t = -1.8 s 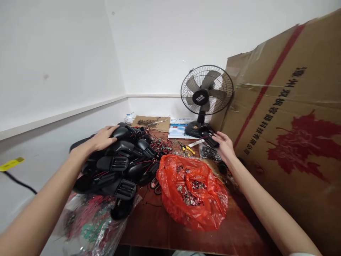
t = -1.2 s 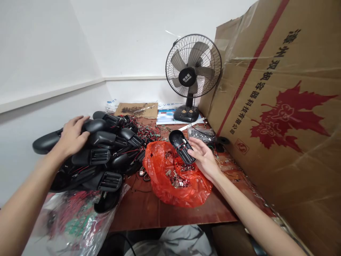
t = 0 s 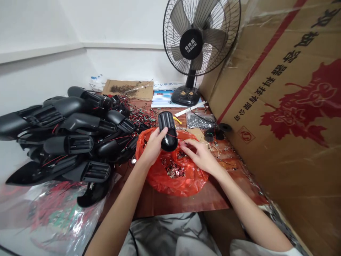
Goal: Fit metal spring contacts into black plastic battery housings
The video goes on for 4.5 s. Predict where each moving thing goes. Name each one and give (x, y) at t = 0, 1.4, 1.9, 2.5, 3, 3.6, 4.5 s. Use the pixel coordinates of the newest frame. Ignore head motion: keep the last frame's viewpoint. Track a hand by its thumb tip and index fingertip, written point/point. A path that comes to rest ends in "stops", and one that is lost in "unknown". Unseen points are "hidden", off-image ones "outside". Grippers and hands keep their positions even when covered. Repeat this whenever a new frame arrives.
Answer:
black plastic battery housing: (167, 131) (158, 133) (160, 134) (157, 134) (177, 147) (180, 148) (182, 151)
small metal spring contact: hidden hidden hidden hidden (193, 135) (193, 135) (188, 141)
left hand: (170, 127)/(171, 128) (152, 126)/(164, 127) (153, 127)/(162, 128) (154, 126)/(162, 127) (181, 150)/(179, 132) (189, 156)/(185, 139) (192, 161)/(190, 144)
right hand: (183, 145)/(181, 145) (184, 150)/(186, 152) (181, 161)/(181, 160) (180, 153)/(180, 155) (197, 140)/(194, 138) (196, 138)/(194, 136) (191, 142)/(189, 141)

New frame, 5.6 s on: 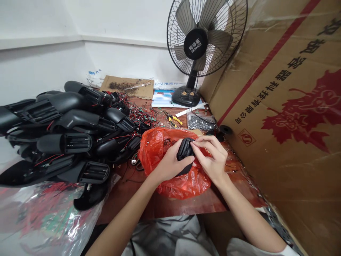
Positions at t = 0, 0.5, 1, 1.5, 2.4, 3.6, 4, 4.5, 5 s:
black plastic battery housing: (184, 156) (182, 160) (184, 159) (188, 160) (192, 158) (193, 148) (149, 72) (23, 88) (35, 89)
small metal spring contact: (191, 143) (185, 140) (190, 142) hidden hidden hidden hidden hidden hidden
left hand: (194, 158)/(194, 147) (185, 138)/(189, 145) (187, 141)/(187, 152) (190, 144)/(189, 156) (201, 161)/(199, 143) (194, 156)/(187, 134) (142, 134)/(141, 128) (152, 133)/(148, 126) (153, 132)/(151, 127)
right hand: (194, 145)/(192, 145) (191, 149)/(186, 140) (193, 143)/(190, 140) (194, 145)/(188, 146) (193, 146)/(188, 146) (200, 132)/(197, 125) (165, 65)/(167, 67) (21, 99)/(29, 88) (44, 93)/(56, 88)

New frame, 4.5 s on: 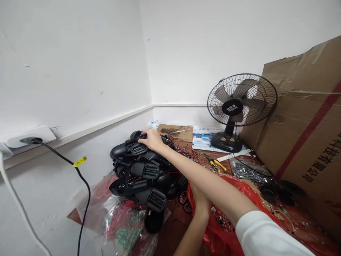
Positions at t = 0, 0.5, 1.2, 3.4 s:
black plastic battery housing: (141, 136) (145, 137) (148, 137) hidden
left hand: (201, 173)/(196, 166) (205, 172)/(202, 167) (213, 181)/(212, 172) (191, 225)/(192, 219)
right hand: (138, 141)/(141, 135) (147, 138)/(150, 136) (231, 212)/(227, 208) unknown

